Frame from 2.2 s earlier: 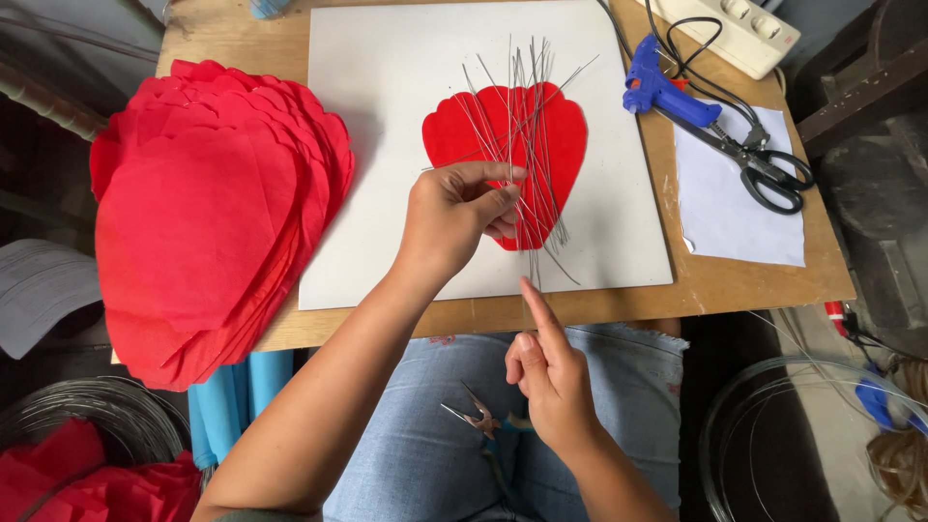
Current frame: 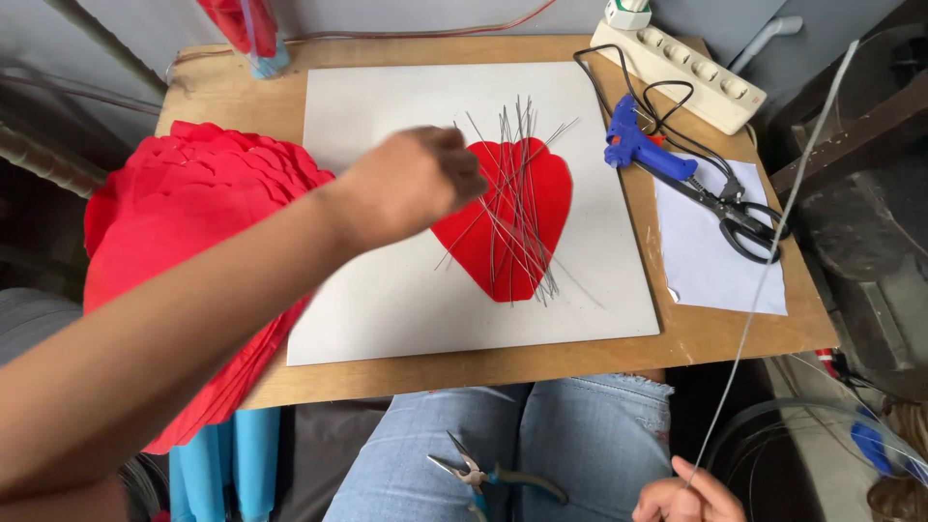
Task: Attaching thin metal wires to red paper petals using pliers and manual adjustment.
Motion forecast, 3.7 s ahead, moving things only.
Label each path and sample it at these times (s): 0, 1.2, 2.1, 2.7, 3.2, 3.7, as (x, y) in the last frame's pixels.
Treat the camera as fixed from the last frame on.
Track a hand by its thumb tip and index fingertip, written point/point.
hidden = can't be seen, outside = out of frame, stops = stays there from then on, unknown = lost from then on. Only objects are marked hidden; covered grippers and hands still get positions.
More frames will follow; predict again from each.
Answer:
thin metal wire: hidden (554, 353) (524, 353) (496, 326) (474, 372) (469, 378)
thin metal wire: hidden (503, 361) (498, 373) (461, 368) (457, 376) (460, 379)
left hand: (459, 188)/(464, 196) (513, 388)/(512, 385) (500, 381)/(503, 384) (448, 331)/(450, 328) (417, 303)/(422, 296) (411, 292)/(414, 296)

